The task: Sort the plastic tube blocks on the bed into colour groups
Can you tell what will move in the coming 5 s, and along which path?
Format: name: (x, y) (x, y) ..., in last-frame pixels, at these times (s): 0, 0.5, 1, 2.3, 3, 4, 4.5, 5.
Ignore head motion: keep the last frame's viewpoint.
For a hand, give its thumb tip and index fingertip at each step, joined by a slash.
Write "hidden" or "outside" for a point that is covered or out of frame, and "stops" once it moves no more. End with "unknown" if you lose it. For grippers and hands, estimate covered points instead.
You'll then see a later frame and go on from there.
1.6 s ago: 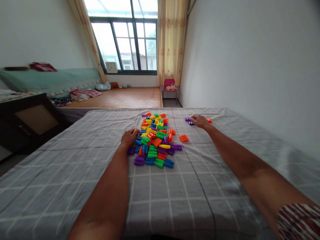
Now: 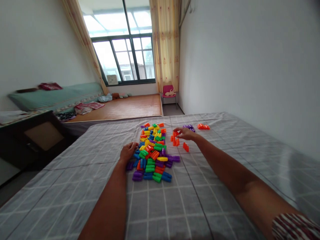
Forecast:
orange three-tube block: (186, 147) (186, 147) (186, 147) (186, 147) (186, 147) (200, 134) (204, 130) (204, 131)
orange tube block: (175, 134) (179, 135) (194, 127) (209, 124) stops
right hand: (178, 137)/(175, 133) (183, 138)/(178, 134) (193, 129)/(190, 125) (211, 128)/(208, 123) (209, 128)/(206, 123) unknown

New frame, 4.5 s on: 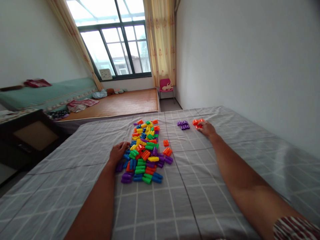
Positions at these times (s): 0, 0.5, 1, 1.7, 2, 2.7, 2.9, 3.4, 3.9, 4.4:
orange two-tube block: (166, 143) (166, 143) (202, 124) (204, 126) stops
orange three-tube block: (168, 151) (168, 151) (168, 151) (168, 151) (168, 151) (209, 120) (210, 124) (208, 124) stops
right hand: (198, 129)/(198, 126) (169, 143)/(167, 139) (200, 130)/(197, 127) (207, 128)/(206, 126) (177, 139)/(175, 137) (207, 124)/(207, 120) (211, 126)/(209, 123) (210, 127)/(211, 124) (207, 122)/(206, 119) (156, 150)/(151, 144)

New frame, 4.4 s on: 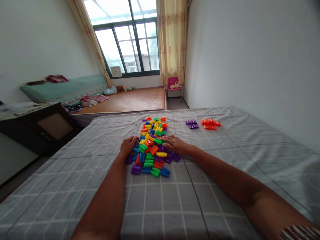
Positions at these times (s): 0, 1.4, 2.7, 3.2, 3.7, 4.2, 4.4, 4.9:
orange tube block: (165, 143) (223, 122) (217, 122) stops
orange three-tube block: (154, 149) (154, 149) (154, 149) (161, 145) (215, 125) stops
right hand: (164, 145)/(160, 140) (220, 123)/(223, 121) (172, 133)/(169, 132) (163, 147)/(160, 142) (211, 127)/(211, 125) (217, 126)/(217, 126) (215, 126)/(215, 127) (170, 128)/(166, 124)

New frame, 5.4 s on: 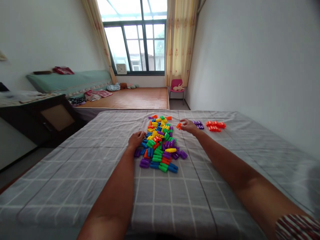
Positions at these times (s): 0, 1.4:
orange two-tube block: (179, 125) (224, 129)
right hand: (180, 127)/(180, 123) (225, 132)/(226, 129)

